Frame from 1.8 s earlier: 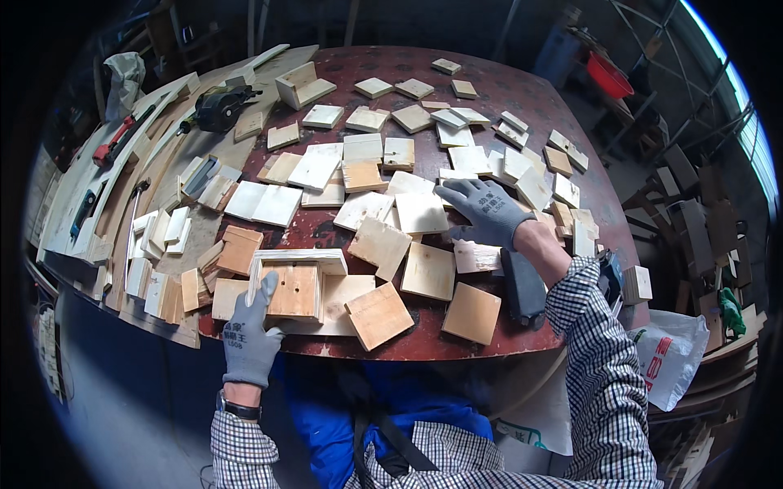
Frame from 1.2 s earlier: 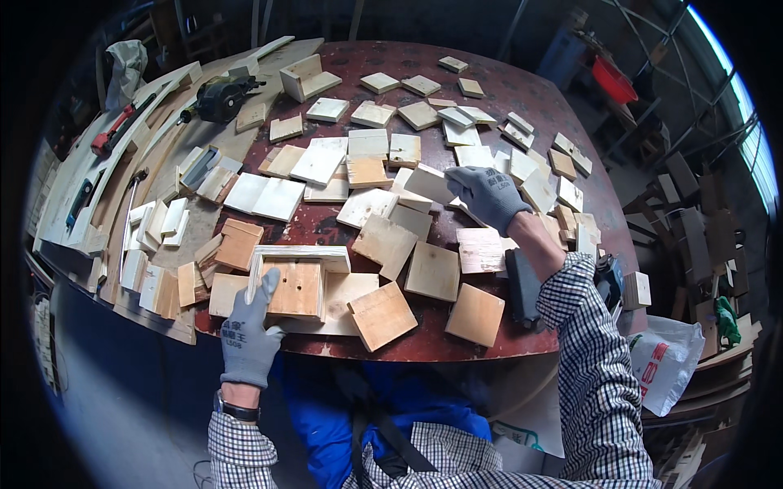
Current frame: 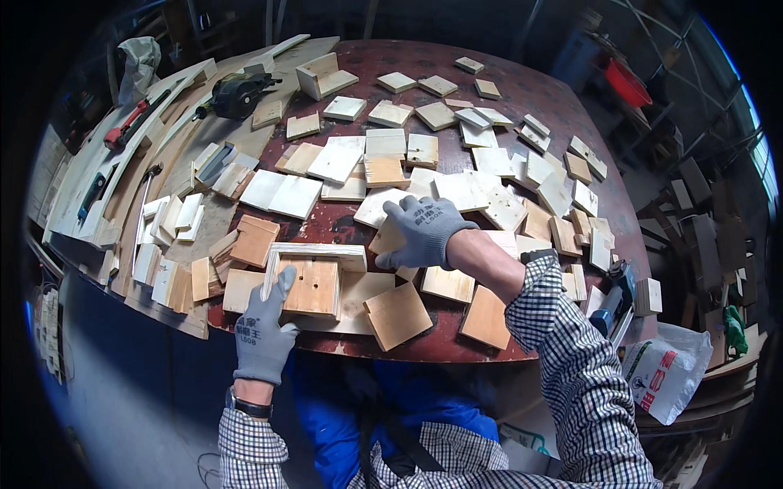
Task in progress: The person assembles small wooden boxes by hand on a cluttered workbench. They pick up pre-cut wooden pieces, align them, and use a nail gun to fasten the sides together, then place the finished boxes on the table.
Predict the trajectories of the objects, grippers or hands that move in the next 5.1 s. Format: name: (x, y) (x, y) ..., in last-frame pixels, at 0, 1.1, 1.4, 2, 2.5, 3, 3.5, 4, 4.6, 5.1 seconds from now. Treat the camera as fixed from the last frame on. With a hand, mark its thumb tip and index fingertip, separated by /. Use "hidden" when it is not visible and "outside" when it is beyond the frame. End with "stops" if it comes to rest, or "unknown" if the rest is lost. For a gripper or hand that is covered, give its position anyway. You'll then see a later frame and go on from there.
pale square board with a small knot: (349, 143) (349, 143) (349, 143) (349, 143) (349, 143) (349, 143) (342, 150) (338, 131) (303, 294) (302, 285)
white square board: (334, 163) (334, 163) (334, 163) (334, 163) (334, 163) (379, 99) hidden hidden (389, 138) (389, 138)
notched beige board: (394, 240) (464, 205) stops
white speckled square board: (380, 207) (372, 228) (396, 223) stops
left hand: (291, 325)/(290, 267) (293, 325)/(291, 267) (293, 325)/(291, 267) (296, 326)/(294, 267) (296, 327)/(294, 267) (302, 329)/(299, 272) (302, 335)/(301, 275) (308, 333)/(300, 272) (320, 315)/(270, 259) (320, 311)/(269, 266)
right hand: (384, 261)/(397, 210) (404, 258)/(382, 219) (432, 234)/(409, 214) (412, 229)/(405, 196) (356, 195)/(367, 157) (395, 91)/(404, 100) (360, 165)/(356, 136) (359, 120)/(364, 119) (351, 326)/(337, 295) (330, 323)/(314, 291)

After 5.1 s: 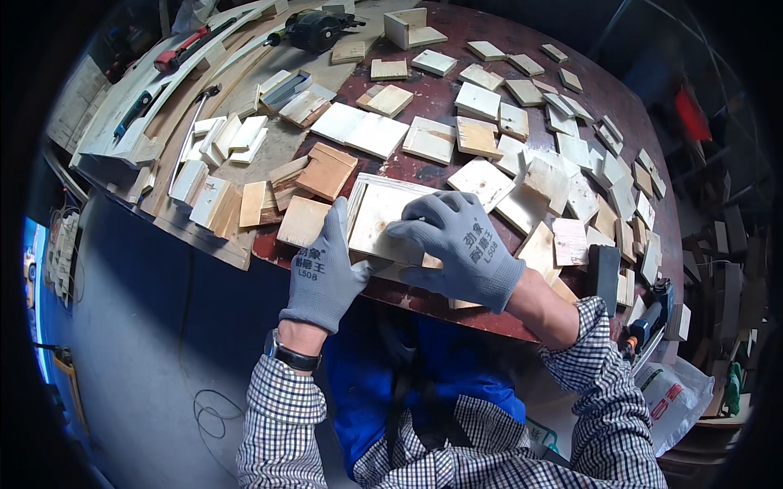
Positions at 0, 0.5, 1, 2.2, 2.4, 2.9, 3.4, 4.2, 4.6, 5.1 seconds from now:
pale square board with a small knot: (385, 224) (387, 224) (393, 222) (370, 215) (359, 217) (359, 216) (377, 218) (387, 235) stops
tan square plywood board: (476, 279) (476, 279) (476, 279) (482, 266) (453, 267) (449, 251) (469, 260) (482, 257) stops
left hand: (387, 259)/(339, 200) (390, 262)/(340, 193) (391, 264)/(354, 195) (352, 258)/(340, 188) (347, 251)/(327, 189) (343, 254)/(332, 190) (353, 259)/(352, 189) (359, 276)/(348, 207) (356, 270)/(349, 202) (381, 276)/(349, 207)
right hand: (403, 272)/(396, 233) (421, 242)/(383, 215) (434, 201)/(387, 167) (458, 306)/(471, 277) (400, 271)/(424, 250) (406, 269)/(413, 243) (408, 273)/(419, 260) (409, 277)/(434, 245) (403, 278)/(432, 247) (403, 282)/(428, 247)

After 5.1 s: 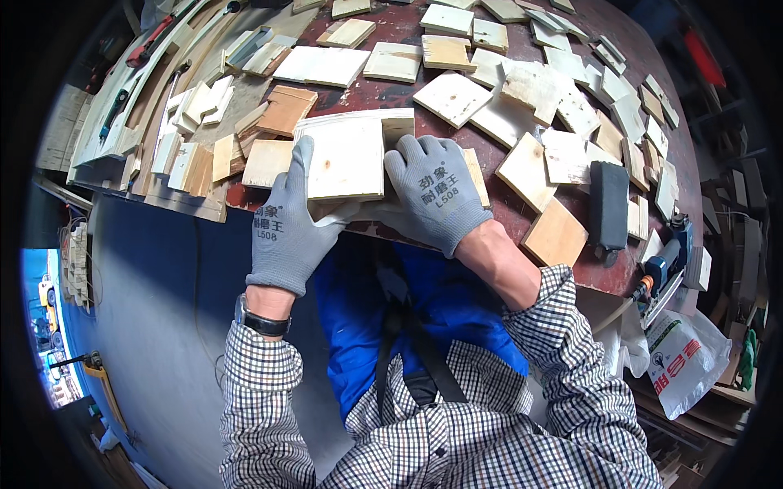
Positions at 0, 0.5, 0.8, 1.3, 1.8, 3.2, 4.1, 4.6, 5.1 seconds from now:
tan square plywood board: (465, 178) (466, 177) (463, 179) (464, 178) (467, 179) (464, 179) (435, 174) (453, 161) (506, 95)
right hand: (374, 211)/(398, 170) (375, 208)/(394, 168) (369, 211)/(393, 167) (368, 211)/(394, 169) (372, 211)/(395, 169) (375, 209)/(394, 167) (387, 222)/(405, 145) (465, 185)/(460, 150) (461, 142)/(466, 118)

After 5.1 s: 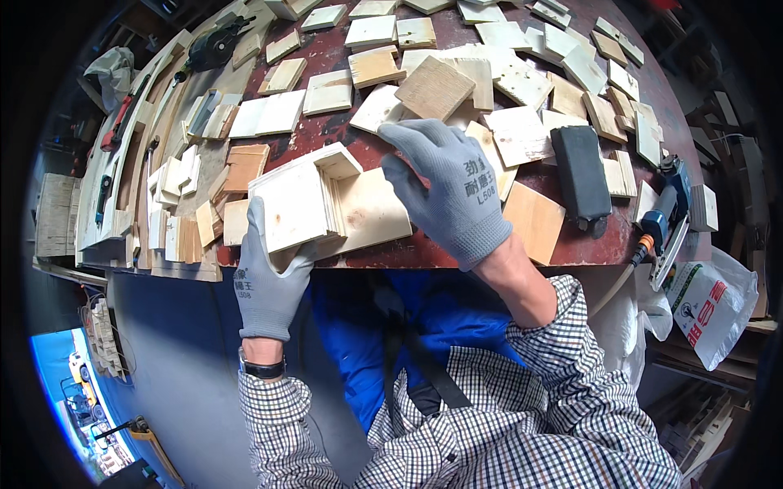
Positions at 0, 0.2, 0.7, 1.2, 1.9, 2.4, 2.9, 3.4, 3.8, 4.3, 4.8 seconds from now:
pale square board with a small knot: (292, 208) (284, 212) (277, 216) (277, 216) (276, 217) (276, 216) (276, 216) (277, 215) (279, 216) (279, 215) (284, 212)
left hand: (311, 249)/(257, 202) (297, 251)/(249, 204) (289, 261)/(246, 203) (303, 260)/(247, 204) (295, 252)/(247, 204) stops
right hand: (392, 161)/(389, 136) (368, 224)/(369, 203) (367, 244)/(370, 217) (367, 243)/(365, 218) (366, 243)/(365, 217) (365, 243)/(364, 217) (366, 243)/(364, 217) (365, 242)/(365, 217) (367, 244)/(365, 216) (368, 242)/(365, 215) (314, 216)/(347, 219)

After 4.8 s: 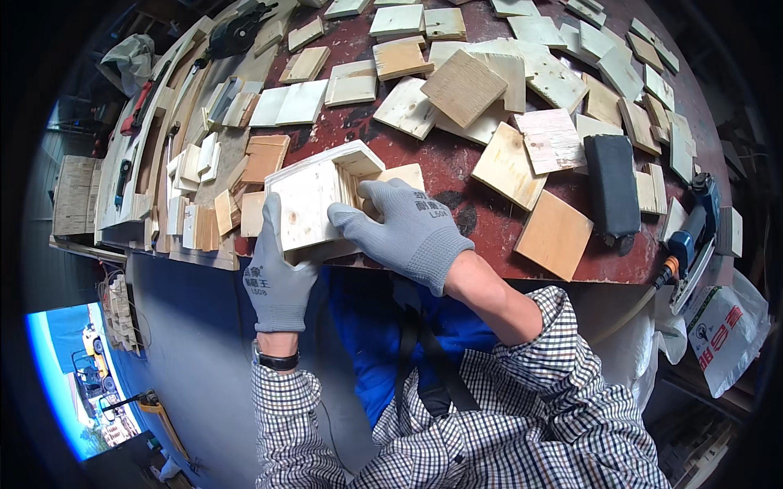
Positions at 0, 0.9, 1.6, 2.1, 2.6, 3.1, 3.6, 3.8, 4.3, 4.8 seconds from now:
pale square board with a small knot: (306, 205) (327, 194) (332, 193) (327, 189) (316, 188) (314, 184) (505, 218) (485, 224) (468, 198) hidden
stack of square plywood boards: (347, 193) (341, 230) (355, 227) (347, 224) (337, 219) (333, 209) (512, 181) (497, 183) (459, 170) (471, 229)
plywood corner jig: (343, 160) (343, 160) (343, 160) (343, 160) (343, 160) (343, 160) (326, 181) (336, 168) stops
left hand: (317, 247)/(269, 195) (335, 246)/(285, 181) (345, 241)/(307, 191) (304, 229)/(306, 185) (295, 224)/(285, 181) (301, 230)/(273, 185) (328, 244)/(244, 221) (338, 237)/(264, 212) (329, 235)/(278, 214) (327, 239)/(295, 224)
right hand: (335, 214)/(371, 215) (342, 189)/(378, 205) (343, 191)/(379, 204) (335, 185)/(370, 191) (332, 179)/(357, 187) (323, 170)/(350, 177) (528, 211)/(521, 191) (506, 216)/(490, 192) (501, 202)/(477, 138) (499, 266)/(471, 240)

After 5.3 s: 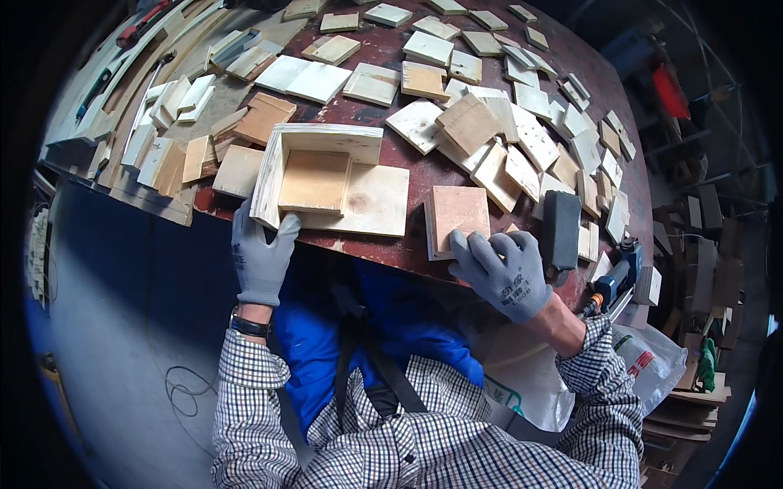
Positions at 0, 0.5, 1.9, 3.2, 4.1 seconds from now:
blue pneumatic nail gun: (618, 276) (618, 276) (618, 276) (609, 276) (721, 297)
left hand: (296, 218)/(266, 194) (310, 215)/(276, 186) (313, 206)/(273, 176) (311, 210)/(271, 184) (323, 212)/(282, 174)
right hand: (464, 265)/(459, 234) (338, 222)/(363, 196) (331, 205)/(361, 184) (604, 257)/(615, 276) (723, 315)/(720, 296)

